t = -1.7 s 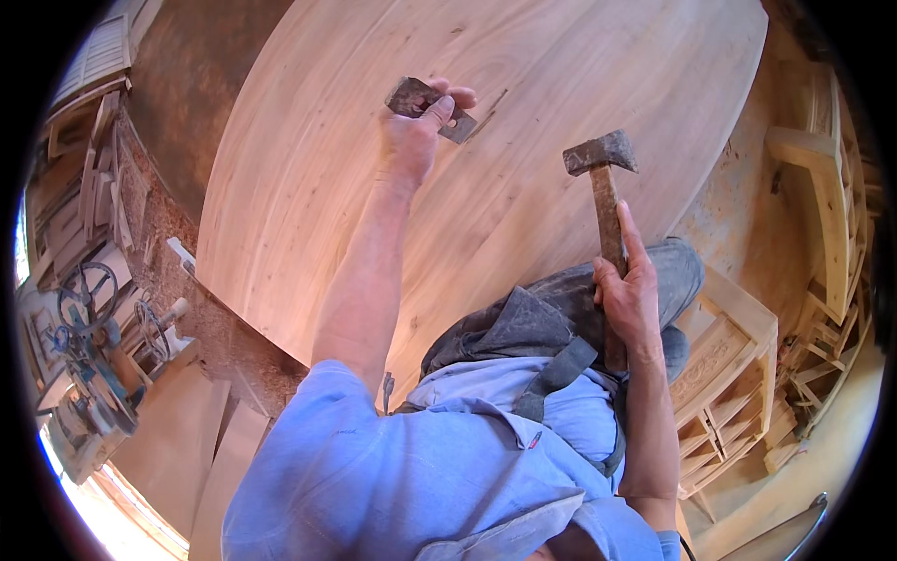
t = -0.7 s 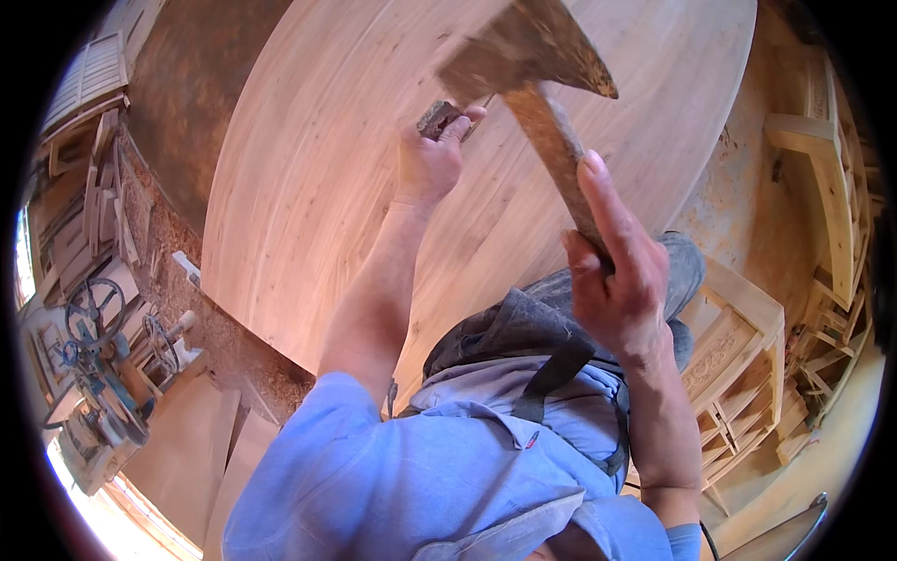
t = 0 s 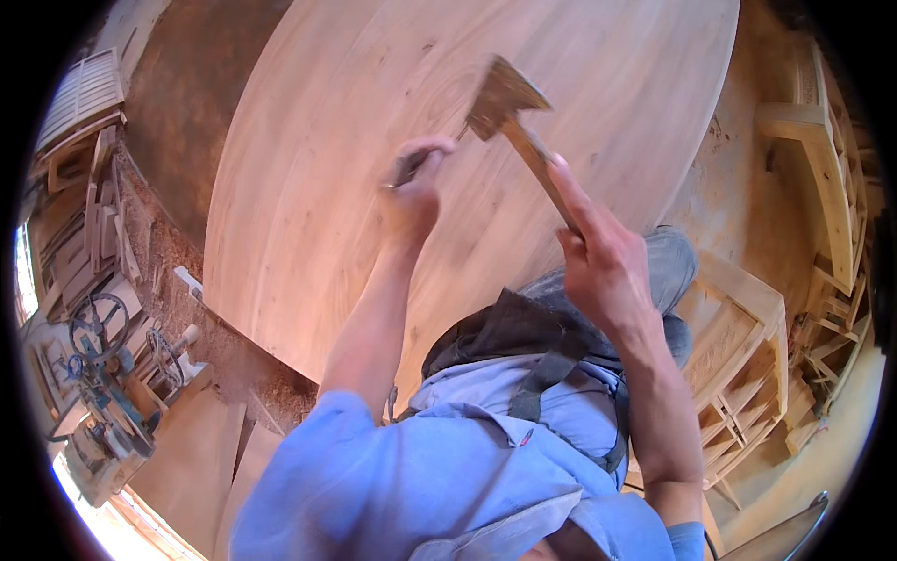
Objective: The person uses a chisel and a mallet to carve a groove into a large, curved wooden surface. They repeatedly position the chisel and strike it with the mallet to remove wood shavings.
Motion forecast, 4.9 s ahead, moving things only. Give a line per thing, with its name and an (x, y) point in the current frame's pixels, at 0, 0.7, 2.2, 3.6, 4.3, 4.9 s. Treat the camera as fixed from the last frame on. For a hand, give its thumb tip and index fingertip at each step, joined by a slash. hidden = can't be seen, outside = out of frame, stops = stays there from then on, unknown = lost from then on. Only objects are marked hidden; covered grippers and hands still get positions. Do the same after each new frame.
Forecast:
hatchet with wooden handle: (521, 140) (568, 186) (509, 167) (617, 201) (608, 196) (603, 195)
flat slotted steel chisel blade: (411, 165) (419, 136) hidden (394, 144) (434, 121) (441, 119)
left hand: (436, 150)/(443, 147) (438, 128)/(443, 118) (453, 164)/(477, 139) (429, 136)/(440, 126) (447, 116)/(457, 101) (455, 118)/(463, 99)
right hand: (577, 243)/(558, 170) (576, 269)/(589, 202) (572, 218)/(581, 215) (605, 271)/(614, 271) (599, 265)/(609, 266) (599, 264)/(610, 262)

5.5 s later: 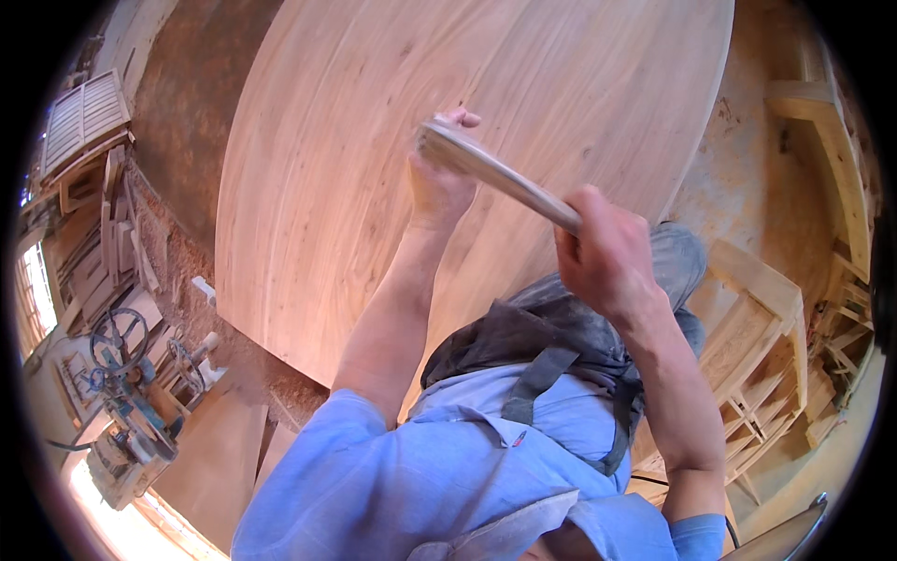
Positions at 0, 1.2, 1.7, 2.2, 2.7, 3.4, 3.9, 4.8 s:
hatchet with wooden handle: (484, 165) (523, 167) (608, 185) (594, 182) (577, 186) (534, 126) (401, 108) (579, 192)
flat slotted steel chisel blade: hidden (448, 144) (364, 157) (385, 134) (400, 129) (410, 130) (414, 133) (383, 138)
left hand: (466, 144)/(469, 125) (455, 148)/(472, 142) (365, 141)/(365, 124) (377, 109)/(380, 95) (423, 122)/(424, 104) (436, 133)/(435, 117) (436, 134)/(445, 127) (375, 114)/(380, 103)
right hand: (564, 219)/(573, 213) (567, 234)/(580, 224) (594, 253)/(603, 257) (590, 247)/(598, 252) (583, 250)/(592, 246) (553, 222)/(574, 210) (514, 196)/(521, 186) (571, 264)/(581, 264)

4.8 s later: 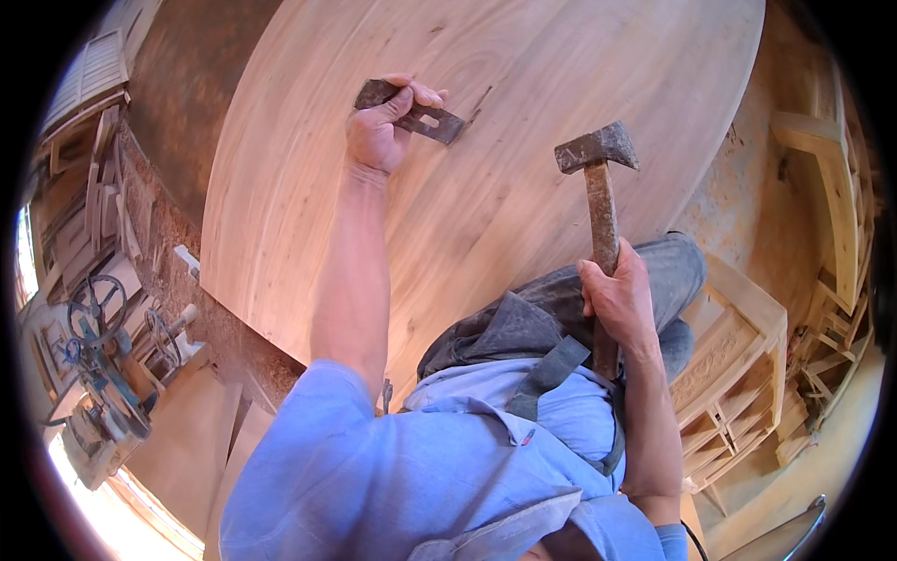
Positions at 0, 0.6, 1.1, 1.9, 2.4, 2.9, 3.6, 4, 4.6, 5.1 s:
hatchet with wooden handle: (600, 194) (592, 190) (590, 193) (590, 190) (503, 149) (590, 177) (620, 195) (620, 192) (608, 187) (501, 89)
flat slotted steel chisel blade: (409, 112) (471, 113) (351, 122) (434, 98) (440, 109) (447, 120) (418, 89) (435, 88) (435, 103) (452, 97)
left hand: (404, 86)/(412, 76) (458, 130)/(456, 121) (383, 114)/(370, 121) (456, 82)/(455, 65) (475, 126)/(484, 116) (477, 119)/(485, 117) (434, 69)/(415, 55) (446, 80)/(452, 68) (444, 94)/(444, 80) (465, 96)/(468, 88)
right hand: (584, 262)/(593, 264) (581, 257)/(591, 258) (579, 258)/(591, 259) (580, 257)/(590, 259) (565, 227)/(578, 223) (591, 260)/(605, 251) (598, 258)/(608, 262) (597, 257)/(607, 262) (591, 258)/(601, 258) (580, 172)/(594, 164)

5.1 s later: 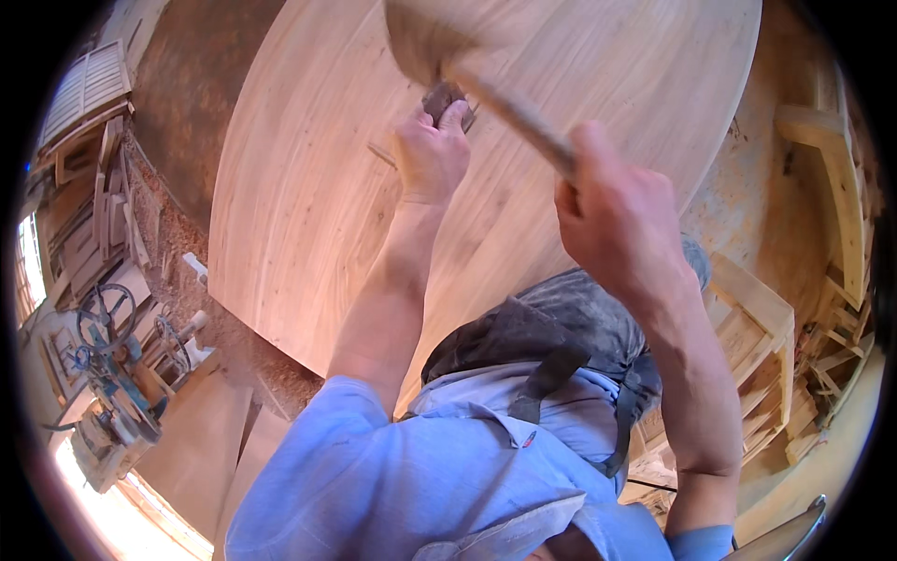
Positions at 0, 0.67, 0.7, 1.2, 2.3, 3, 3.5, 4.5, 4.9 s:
hatchet with wooden handle: (488, 95) (603, 179) (606, 188) (598, 194) (499, 114) (541, 146) (591, 187) (495, 99) (563, 143)
flat slotted steel chisel blade: (446, 104) (365, 143) (369, 136) (432, 108) (441, 116) (424, 105) (428, 104) (448, 99) (438, 96)
left hand: (458, 102)/(461, 94) (373, 124)/(379, 110) (378, 121)/(384, 107) (443, 99)/(449, 88) (461, 117)/(463, 106) (431, 100)/(438, 89) (437, 95)/(437, 85) (461, 115)/(467, 102) (455, 105)/(461, 87)
right hand: (571, 176)/(585, 167) (600, 256)/(608, 253) (597, 259)/(605, 258) (588, 267)/(598, 270) (564, 197)/(579, 190) (574, 226)/(586, 214) (589, 259)/(600, 255) (564, 205)/(580, 192) (581, 228)/(595, 218)

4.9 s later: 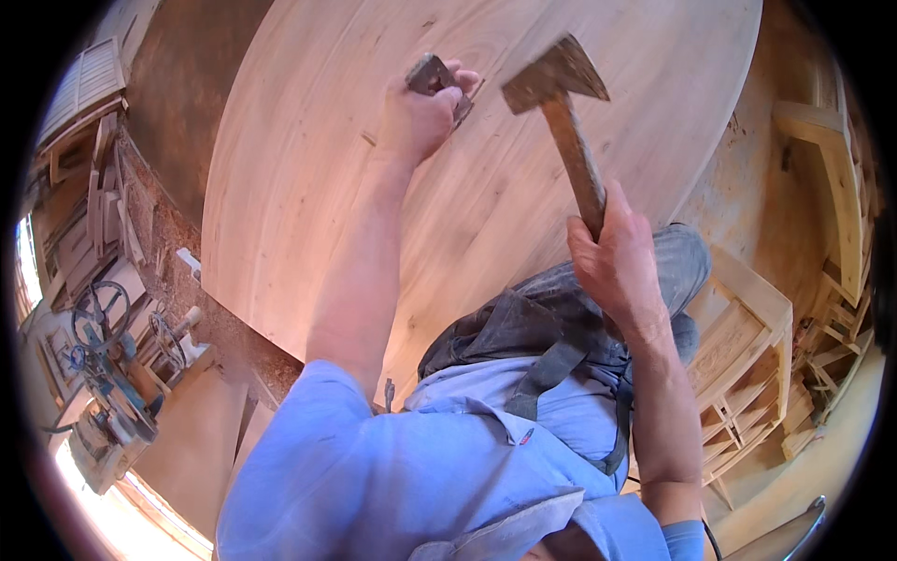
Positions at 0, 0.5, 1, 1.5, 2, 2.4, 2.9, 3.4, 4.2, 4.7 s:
hatchet with wooden handle: (565, 130) (596, 174) (589, 175) (572, 161) (491, 130) (484, 117) (599, 198) (596, 182) (579, 164) (456, 104)
flat slotted steel chisel blade: (437, 83) (407, 82) (428, 105) (442, 115) (443, 130) (439, 119) (434, 113) (389, 113) (422, 114) (430, 120)
left hand: (454, 92)/(461, 74) (421, 81)/(423, 60) (445, 103)/(445, 84) (458, 114)/(467, 99) (456, 124)/(462, 106) (446, 126)/(456, 109) (457, 113)/(469, 103) (404, 108)/(402, 86) (441, 114)/(443, 94) (443, 122)/(449, 106)
right hand: (583, 217)/(597, 207) (591, 250)/(603, 248) (588, 254)/(601, 246) (583, 246)/(598, 234) (554, 217)/(569, 211) (559, 228)/(568, 219) (596, 267)/(607, 260) (589, 262)/(601, 260) (583, 246)/(595, 238) (550, 195)/(560, 185)

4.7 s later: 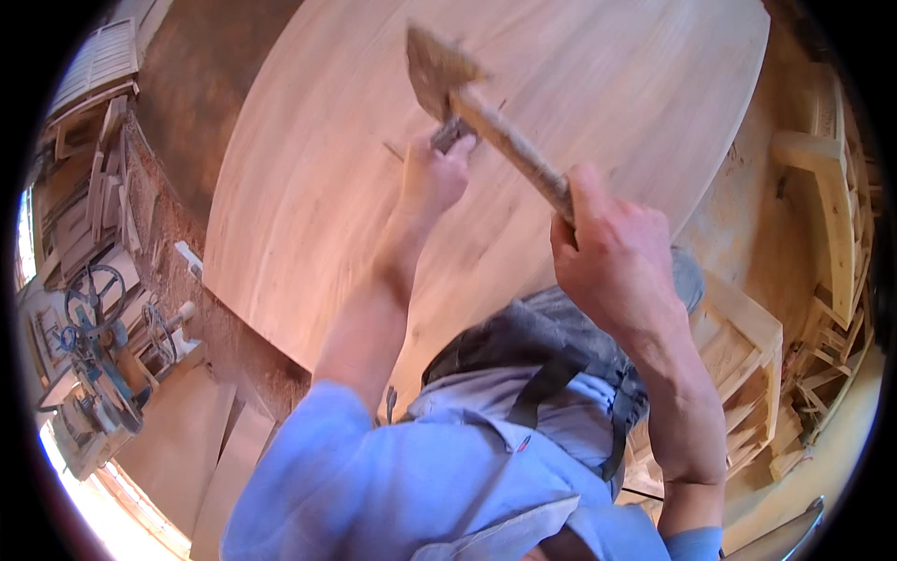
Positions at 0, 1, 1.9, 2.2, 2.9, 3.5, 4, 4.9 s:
hatchet with wooden handle: (488, 122) (613, 208) (599, 203) (597, 203) (501, 137) (523, 144) (599, 209) (555, 129)
flat slotted steel chisel blade: (450, 135) (441, 122) (443, 121) (447, 124) (448, 138) (451, 133) (445, 127) (436, 115)
left hand: (462, 138)/(469, 122) (458, 123)/(465, 106) (457, 120)/(457, 100) (463, 126)/(466, 105) (469, 138)/(471, 120) (467, 136)/(472, 125) (460, 126)/(459, 107) (449, 109)/(442, 89)
right hand: (568, 214)/(578, 205) (600, 280)/(609, 278) (593, 275)/(602, 273) (593, 276)/(602, 272) (570, 233)/(580, 227) (568, 233)/(580, 221) (591, 285)/(604, 285) (580, 229)/(593, 217)

